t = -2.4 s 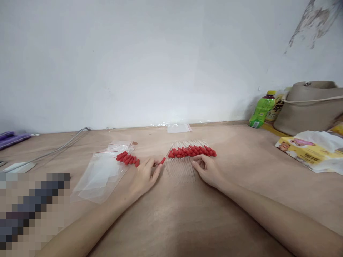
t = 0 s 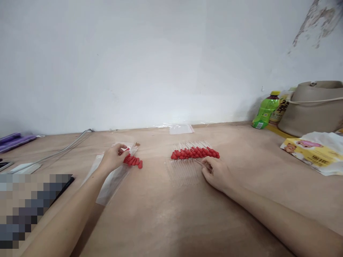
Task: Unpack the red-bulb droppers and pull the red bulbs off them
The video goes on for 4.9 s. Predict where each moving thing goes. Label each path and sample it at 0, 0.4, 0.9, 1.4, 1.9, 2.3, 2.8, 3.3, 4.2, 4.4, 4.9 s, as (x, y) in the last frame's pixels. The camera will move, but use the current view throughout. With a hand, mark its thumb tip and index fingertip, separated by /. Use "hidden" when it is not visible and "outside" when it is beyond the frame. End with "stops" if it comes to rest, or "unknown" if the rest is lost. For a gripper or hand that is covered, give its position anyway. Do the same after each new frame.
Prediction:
red dropper bulb: (127, 150) (119, 153) hidden hidden hidden hidden hidden hidden hidden hidden hidden
red dropper bulb: hidden hidden (173, 157) (174, 153) (169, 170) (173, 173) (178, 181) (177, 183) (115, 150) hidden hidden
clear glass dropper tube: hidden hidden hidden hidden (183, 168) (184, 174) (182, 180) (183, 182) (198, 167) (198, 168) hidden
left hand: (129, 150)/(128, 148) (128, 151)/(124, 155) (164, 159)/(163, 159) (180, 151)/(176, 155) (165, 172)/(166, 170) (171, 177)/(172, 170) (178, 182)/(182, 178) (178, 185)/(180, 183) (125, 149)/(121, 151) (124, 150)/(121, 155) (158, 156)/(155, 156)
right hand: (206, 167)/(203, 166) (201, 168)/(196, 166) (194, 170)/(195, 169) (195, 167)/(194, 164) (193, 175)/(191, 157) (190, 176)/(185, 173) (186, 183)/(180, 178) (192, 185)/(184, 182) (204, 169)/(199, 167) (202, 170)/(197, 167) (196, 171)/(196, 169)

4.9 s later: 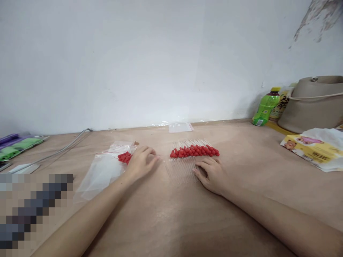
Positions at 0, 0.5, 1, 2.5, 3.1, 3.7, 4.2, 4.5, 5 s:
red dropper bulb: (172, 155) (173, 152) (164, 164) hidden (177, 186) (119, 146) (124, 153) hidden hidden
clear glass dropper tube: hidden hidden (176, 155) (184, 181) (183, 185) (199, 160) (197, 164) hidden hidden
left hand: (157, 155)/(154, 155) (176, 154)/(171, 156) (160, 167)/(161, 167) (180, 184)/(185, 178) (178, 188)/(182, 184) (123, 147)/(124, 145) (130, 146)/(129, 148) (175, 180)/(171, 164) (175, 180)/(176, 165)
right hand: (196, 169)/(196, 167) (200, 160)/(198, 160) (196, 168)/(195, 153) (188, 184)/(181, 179) (192, 188)/(184, 183) (205, 165)/(197, 158) (202, 165)/(197, 164) (195, 172)/(193, 167) (191, 183)/(188, 169)

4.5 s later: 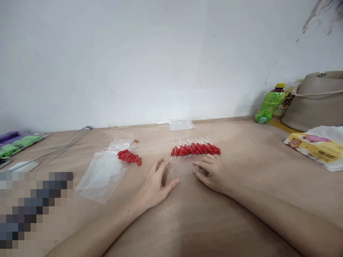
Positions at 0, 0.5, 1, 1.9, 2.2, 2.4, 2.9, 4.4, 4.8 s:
red dropper bulb: hidden (173, 153) (175, 150) (159, 157) (166, 171) (174, 176) (179, 179) (122, 144) (123, 152)
clear glass dropper tube: hidden hidden hidden (161, 144) (176, 158) (185, 173) (184, 178) (206, 161) (202, 166)
left hand: (175, 178)/(171, 163) (174, 179)/(176, 164) (178, 149)/(173, 151) (158, 160)/(157, 161) (164, 175)/(162, 175) (170, 180)/(171, 181) (178, 181)/(184, 175) (124, 145)/(124, 143) (127, 146)/(125, 147)
right hand: (196, 171)/(193, 165) (191, 182)/(189, 168) (193, 180)/(189, 166) (197, 170)/(193, 161) (195, 175)/(193, 155) (190, 181)/(185, 166) (188, 180)/(183, 177) (213, 165)/(209, 163) (206, 166)/(202, 165)

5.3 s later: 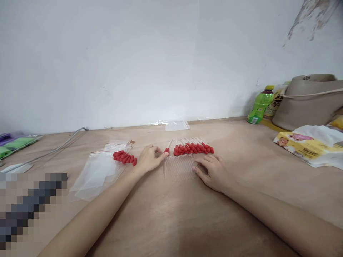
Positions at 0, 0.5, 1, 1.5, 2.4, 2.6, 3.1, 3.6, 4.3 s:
red dropper bulb: (166, 151) (159, 153) (166, 174) (171, 178) (171, 185) (171, 185) (162, 180) (145, 155) (125, 146)
clear glass dropper tube: (170, 143) (166, 148) (177, 173) (176, 178) (177, 184) (177, 185) (185, 177) (200, 159) (194, 166)
left hand: (167, 153)/(161, 154) (155, 155)/(154, 158) (163, 175)/(162, 176) (172, 180)/(176, 175) (172, 187)/(176, 184) (172, 188)/(175, 185) (165, 183)/(169, 180) (146, 158)/(147, 152) (126, 150)/(121, 149)
right hand: (195, 168)/(195, 163) (197, 165)/(196, 155) (185, 175)/(178, 168) (181, 181)/(176, 175) (185, 187)/(178, 182) (188, 188)/(180, 183) (197, 180)/(187, 175) (205, 162)/(202, 161) (197, 167)/(195, 164)

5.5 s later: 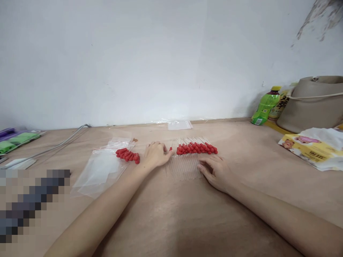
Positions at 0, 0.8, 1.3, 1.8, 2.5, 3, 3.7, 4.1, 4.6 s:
red dropper bulb: (170, 149) (163, 171) (171, 175) (176, 177) (175, 180) (159, 165) (154, 152) (152, 147) (135, 139)
clear glass dropper tube: (172, 143) (178, 162) (181, 174) (181, 176) (181, 179) (203, 156) (200, 163) hidden hidden
left hand: (173, 151)/(166, 154) (161, 173)/(160, 173) (171, 179)/(173, 170) (176, 179)/(180, 173) (175, 182)/(179, 180) (155, 167)/(159, 164) (133, 153)/(133, 155) (142, 154)/(146, 149) (176, 151)/(173, 148)
right hand: (201, 166)/(199, 163) (192, 172)/(190, 156) (185, 174)/(184, 174) (185, 177)/(180, 174) (189, 183)/(184, 180) (209, 159)/(205, 157) (204, 165)/(201, 163) (200, 169)/(199, 163) (200, 168)/(199, 162)

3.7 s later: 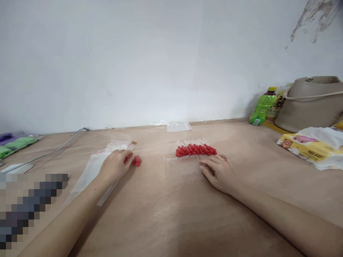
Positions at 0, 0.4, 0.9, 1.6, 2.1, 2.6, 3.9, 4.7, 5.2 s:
red dropper bulb: (153, 155) (151, 150) (133, 142) stops
red dropper bulb: (178, 153) (178, 153) (178, 153) (164, 164) (170, 177) (174, 181) (140, 153) hidden hidden
clear glass dropper tube: hidden hidden hidden (174, 154) (181, 178) (178, 181) (207, 158) (203, 164) hidden
left hand: (132, 156)/(132, 158) (141, 157)/(145, 152) (175, 153)/(172, 150) (161, 168)/(161, 168) (165, 179)/(164, 179) (173, 183)/(177, 177) (142, 153)/(143, 155) (139, 142)/(134, 141) (138, 154)/(134, 157)
right hand: (204, 167)/(201, 165) (200, 171)/(199, 165) (200, 170)/(199, 164) (200, 168)/(199, 149) (186, 182)/(182, 176) (182, 184)/(177, 178) (211, 160)/(208, 157) (207, 166)/(204, 166) (203, 165)/(203, 163)

